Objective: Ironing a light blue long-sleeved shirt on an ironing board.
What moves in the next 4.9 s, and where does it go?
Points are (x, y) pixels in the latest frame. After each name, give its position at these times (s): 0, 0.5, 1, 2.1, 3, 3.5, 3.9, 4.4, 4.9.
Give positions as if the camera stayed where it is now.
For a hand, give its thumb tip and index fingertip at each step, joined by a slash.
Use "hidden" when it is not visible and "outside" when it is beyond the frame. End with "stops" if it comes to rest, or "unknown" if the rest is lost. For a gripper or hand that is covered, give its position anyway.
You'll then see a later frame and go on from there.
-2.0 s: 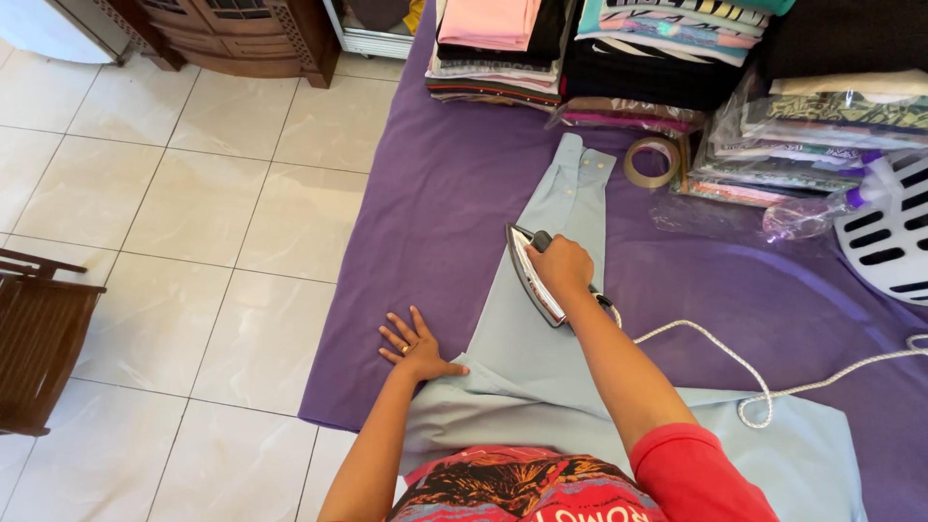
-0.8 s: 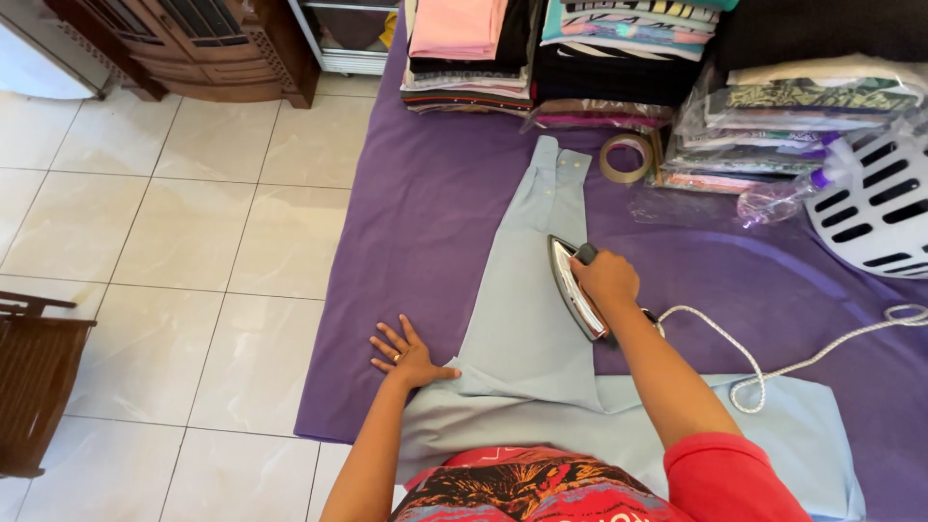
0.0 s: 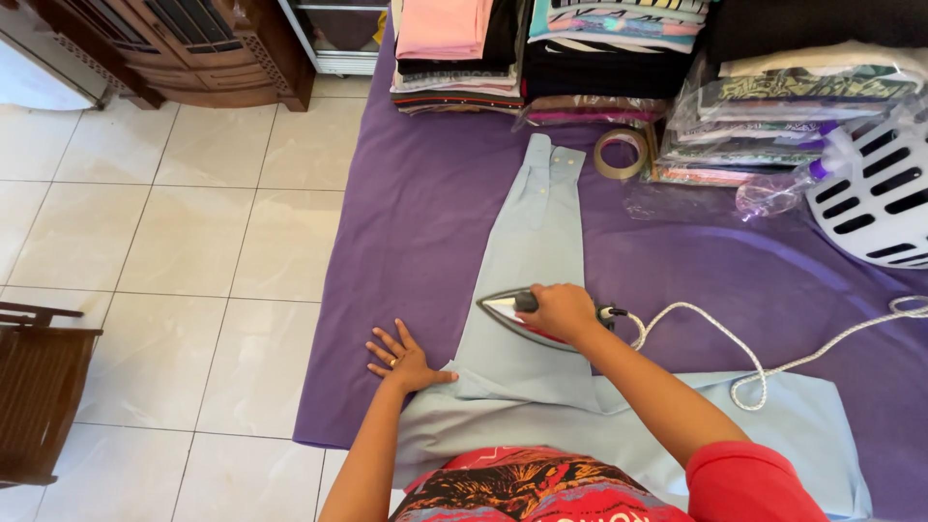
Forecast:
clothes iron with white cord: (536, 316) (540, 276) (539, 266) (533, 318) (578, 248) (580, 255) (583, 265) (580, 295) (637, 296)
left hand: (459, 378)/(392, 324) (460, 380)/(393, 325) (461, 381)/(394, 327) (464, 363)/(395, 324) (465, 362)/(396, 325) (464, 362)/(396, 324) (464, 361)/(397, 323) (464, 361)/(396, 324) (466, 363)/(437, 325)
right hand: (516, 318)/(535, 303) (518, 261)/(544, 254) (518, 245)/(548, 241) (514, 313)/(530, 300) (576, 210)/(610, 217) (578, 217)/(609, 224) (582, 231)/(611, 238) (577, 265)/(603, 269) (633, 268)/(665, 270)

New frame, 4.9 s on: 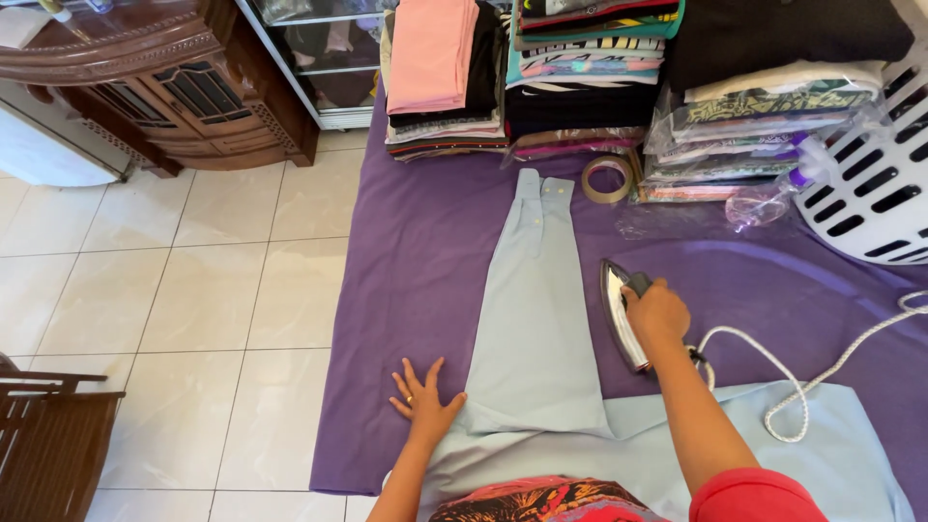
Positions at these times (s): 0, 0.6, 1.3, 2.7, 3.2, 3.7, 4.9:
clothes iron with white cord: (632, 316) (646, 327) (640, 319) (594, 352) (541, 361) (528, 371) (542, 304)
light blue long-sleeved shirt: (555, 405) (557, 412) (568, 433) (555, 428) stops
left hand: (467, 396)/(435, 360) (480, 390)/(471, 388) (546, 429)/(553, 394) (488, 394)/(464, 344) (484, 394)/(446, 340) (466, 386)/(427, 344) (475, 392)/(441, 351)
right hand: (622, 288)/(655, 288) (574, 370)/(586, 369) (627, 291)/(657, 295) (581, 323)/(604, 322) (516, 358)/(533, 343) (504, 383)/(518, 370) (519, 301)/(534, 289)

